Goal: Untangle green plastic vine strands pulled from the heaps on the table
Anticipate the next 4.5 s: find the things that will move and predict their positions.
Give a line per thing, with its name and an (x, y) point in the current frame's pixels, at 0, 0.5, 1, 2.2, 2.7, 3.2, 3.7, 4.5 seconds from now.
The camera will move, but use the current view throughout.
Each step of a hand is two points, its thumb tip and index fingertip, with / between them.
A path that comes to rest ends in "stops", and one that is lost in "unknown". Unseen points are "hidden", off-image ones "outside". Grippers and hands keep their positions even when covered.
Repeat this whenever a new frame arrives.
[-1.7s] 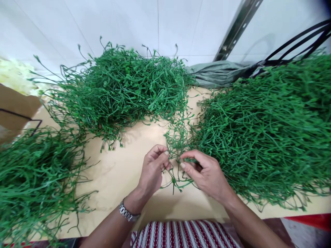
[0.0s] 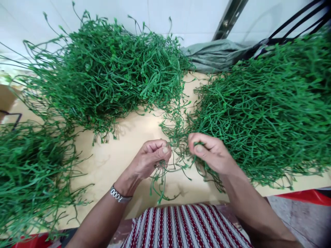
small bunch of green plastic vine strands: (176, 160) (171, 158) (171, 156) (169, 155) (175, 155) (181, 148) (180, 152) (191, 152)
left hand: (171, 147)/(164, 158) (171, 146)/(167, 150) (172, 144)/(170, 147) (167, 138)/(163, 139) (174, 143)/(169, 143) (167, 139)/(168, 142) (177, 145)/(177, 149) (163, 134)/(162, 138)
right hand: (190, 153)/(189, 161) (175, 150)/(171, 147) (168, 151)/(166, 150) (170, 146)/(169, 144) (168, 149)/(171, 154) (195, 142)/(196, 147) (175, 152)/(173, 145) (190, 149)/(186, 149)

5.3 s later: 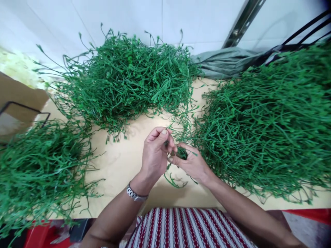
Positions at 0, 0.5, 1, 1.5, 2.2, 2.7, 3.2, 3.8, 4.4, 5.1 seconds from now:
small bunch of green plastic vine strands: (179, 154) (181, 153) (180, 159) (193, 177) (227, 165) hidden hidden (201, 169) (206, 166) (191, 164)
green plastic vine sprig: hidden hidden hidden hidden (157, 166) (74, 200) outside hidden hidden hidden
left hand: (170, 130)/(170, 134) (175, 146)/(171, 142) (176, 156)/(175, 161) (180, 175)/(181, 188) (168, 163)/(164, 168) (93, 173)/(97, 167) (26, 151)/(31, 143) (194, 167)/(199, 161) (193, 167)/(199, 166) (172, 146)/(171, 147)
right hand: (168, 156)/(172, 155) (172, 154)/(178, 157) (176, 159)/(182, 167) (191, 184)/(200, 188) (216, 170)/(214, 171) unknown

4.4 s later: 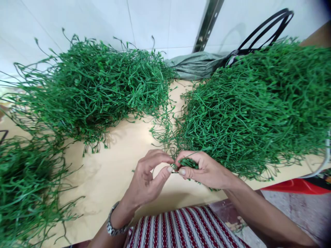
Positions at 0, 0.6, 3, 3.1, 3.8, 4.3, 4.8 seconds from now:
small bunch of green plastic vine strands: (184, 165) (172, 165) hidden hidden hidden hidden hidden
tangled clump of green plastic vine strands: hidden hidden (158, 134) (158, 134) (158, 134) (153, 138) (149, 147)
left hand: (172, 167)/(177, 165) (152, 149)/(150, 151) (132, 161)/(138, 162) (132, 161)/(138, 162) (133, 165)/(129, 167) (129, 164)/(129, 163) (137, 165)/(140, 159)
right hand: (175, 171)/(178, 172) (171, 171)/(166, 166) unknown

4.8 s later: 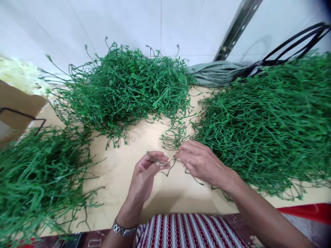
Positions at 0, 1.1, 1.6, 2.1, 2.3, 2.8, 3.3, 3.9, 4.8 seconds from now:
tangled clump of green plastic vine strands: (173, 146) (164, 141) (142, 159) (132, 170) (142, 166) (123, 169) (125, 176) (134, 137) (147, 169)
left hand: (160, 162)/(162, 156) (160, 153)/(162, 144) (145, 160)/(146, 162) (135, 174)/(139, 175) (142, 173)/(146, 176) (121, 180)/(120, 183) (119, 184)/(120, 185) (117, 164)/(124, 163) (143, 155)/(147, 155)
right hand: (184, 157)/(180, 162) (165, 160)/(161, 160) (168, 158)/(155, 153) (161, 160)/(146, 154) (167, 141)/(154, 134) (172, 114)/(165, 103) (162, 143)/(153, 142) (157, 128)/(152, 130) (151, 175)/(146, 174)

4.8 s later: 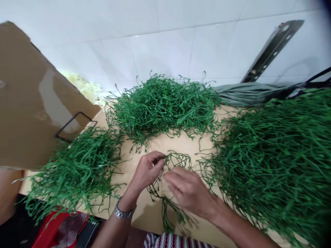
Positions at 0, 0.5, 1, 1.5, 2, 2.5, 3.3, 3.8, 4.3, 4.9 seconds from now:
tangled clump of green plastic vine strands: (168, 172) (186, 156) (190, 163) (192, 173) (195, 176) (192, 182) (199, 173) (199, 174) (201, 182) (187, 191)
left hand: (164, 160)/(168, 161) (183, 154)/(185, 144) (190, 162)/(195, 161) (195, 168)/(200, 175) (191, 179)/(196, 188) unknown
right hand: (171, 179)/(166, 178) (200, 159)/(195, 152) (206, 165)/(203, 162) (201, 172)/(198, 168) (203, 182)/(204, 189) (242, 189)/(239, 193) (205, 173)/(202, 173) (199, 177)/(200, 176) (201, 186)/(204, 188) (224, 193)/(226, 203)

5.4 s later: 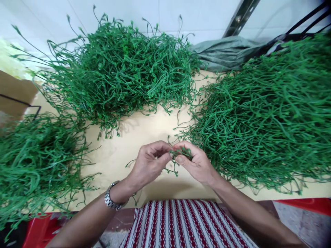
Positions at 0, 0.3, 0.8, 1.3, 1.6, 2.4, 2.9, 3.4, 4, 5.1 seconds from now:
tangled clump of green plastic vine strands: (175, 156) (175, 160) (172, 164) (167, 170) (168, 167) (135, 176) (142, 171) (149, 171) (158, 161) (165, 163)
left hand: (175, 155)/(176, 155) (175, 158)/(176, 159) (175, 157)/(174, 158) (172, 153)/(171, 156) (174, 163)/(172, 161) (158, 164)/(156, 173) (159, 139)/(160, 140) (170, 140)/(172, 138) (160, 152)/(161, 156) (165, 156)/(167, 160)
right hand: (174, 156)/(173, 153) (175, 158)/(175, 159) (177, 160)/(173, 161) (174, 164)/(172, 172) (173, 162)/(175, 169) (206, 164)/(205, 173) (192, 148)/(190, 134) (162, 159)/(159, 155) (166, 156)/(163, 147) (168, 159)/(170, 160)

